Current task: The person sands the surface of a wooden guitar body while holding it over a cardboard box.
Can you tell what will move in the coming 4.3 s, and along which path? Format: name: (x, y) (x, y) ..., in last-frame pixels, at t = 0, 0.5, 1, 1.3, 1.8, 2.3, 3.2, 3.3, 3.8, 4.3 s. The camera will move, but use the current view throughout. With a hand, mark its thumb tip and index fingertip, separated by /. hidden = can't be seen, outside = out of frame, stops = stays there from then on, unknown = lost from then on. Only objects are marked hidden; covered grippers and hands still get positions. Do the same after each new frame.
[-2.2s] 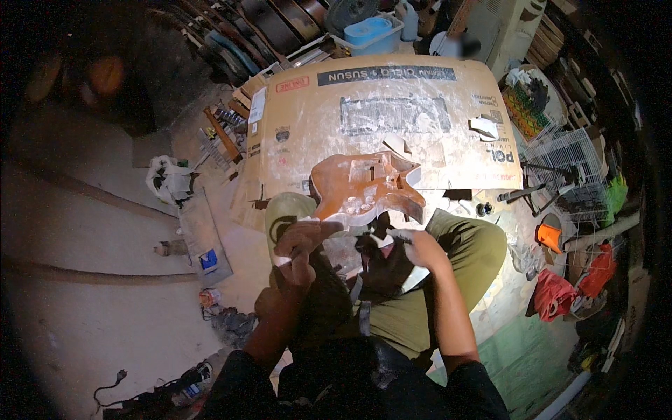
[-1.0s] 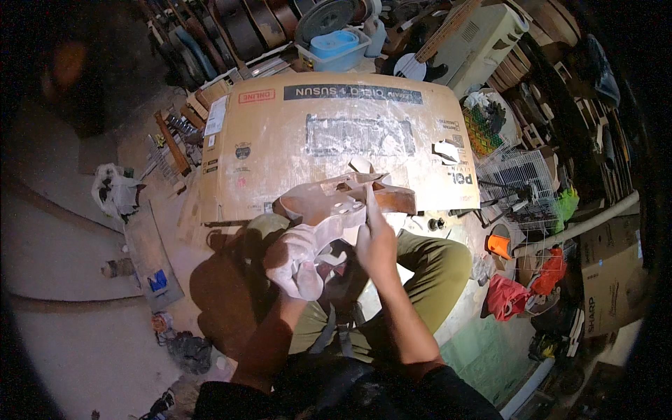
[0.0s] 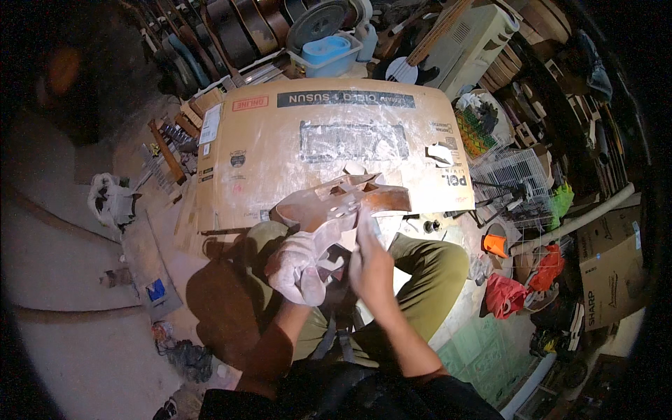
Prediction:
wooden guitar body: (338, 208) (342, 209) (341, 207) (342, 207) (343, 205) (338, 200) (344, 193) (338, 183) (331, 169) (328, 170)
sandpaper-wrapped sanding stick: (361, 223) (363, 230) (366, 218) (368, 210) (358, 207) (346, 207) (385, 220) (375, 233) (366, 258) (366, 257)
left hand: (317, 266)/(314, 263) (317, 269)/(313, 263) (315, 264)/(313, 260) (317, 256)/(312, 250) (308, 242)/(309, 242) (301, 237)/(304, 238) (277, 168)/(276, 175) (276, 149)/(269, 148) (293, 162)/(286, 133) (292, 163)/(311, 136)
right hand: (365, 244)/(374, 204) (367, 249)/(373, 207) (365, 246)/(367, 206) (364, 241)/(370, 200) (360, 233)/(367, 193) (355, 236)/(360, 195) (383, 234)/(376, 204) (380, 248)/(369, 223) (369, 253)/(360, 230) (369, 255)/(359, 232)

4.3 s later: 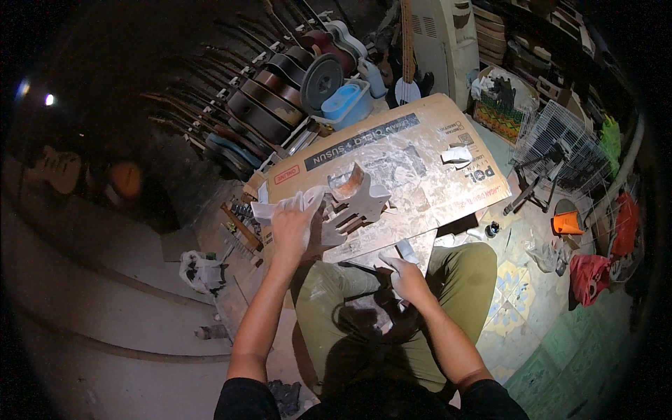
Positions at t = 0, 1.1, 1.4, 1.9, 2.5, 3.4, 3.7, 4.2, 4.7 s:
wooden guitar body: (334, 213) (338, 219) (339, 220) (340, 219) (340, 219) (341, 218) (333, 217) (313, 224) (316, 211)
sandpaper-wrapped sanding stick: (395, 277) (396, 278) (394, 279) (394, 280) (393, 281) (393, 279) (359, 223) (349, 211) (353, 255)
left hand: (304, 217)/(311, 193) (321, 215)/(331, 199) (324, 216)/(337, 203) (326, 214)/(336, 196) (327, 212)/(339, 196) (327, 217)/(340, 202) (311, 209)/(310, 193) (280, 215)/(287, 222) (295, 224)/(297, 232)
right hand: (397, 275)/(383, 257) (397, 276)/(385, 259) (394, 277)/(384, 259) (394, 277)/(384, 260) (395, 278)/(383, 260) (397, 277)/(382, 258) (368, 233)/(355, 206) (357, 221)/(343, 194) (350, 228)/(326, 205)

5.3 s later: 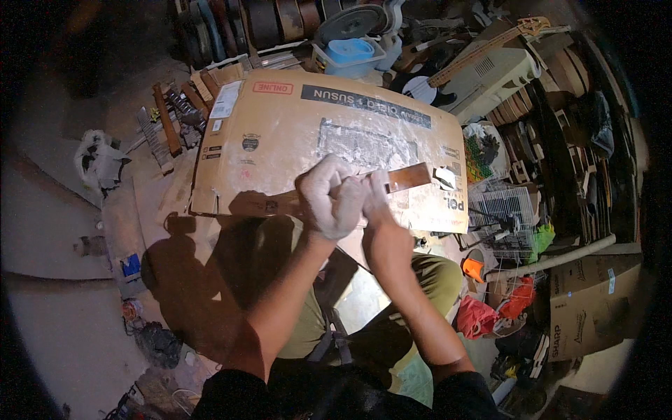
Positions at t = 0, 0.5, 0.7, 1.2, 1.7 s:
wooden guitar body: (393, 182) (402, 183) (397, 180) (403, 180) (373, 197)
left hand: (348, 179)/(344, 190) (353, 184)/(348, 192) (353, 181)/(346, 188) (353, 185)/(348, 191) (342, 198)/(334, 167)
right hand: (376, 225)/(368, 183) (383, 210)/(376, 172) (379, 213)/(369, 176) (383, 202)/(382, 177) (393, 235)/(384, 184)

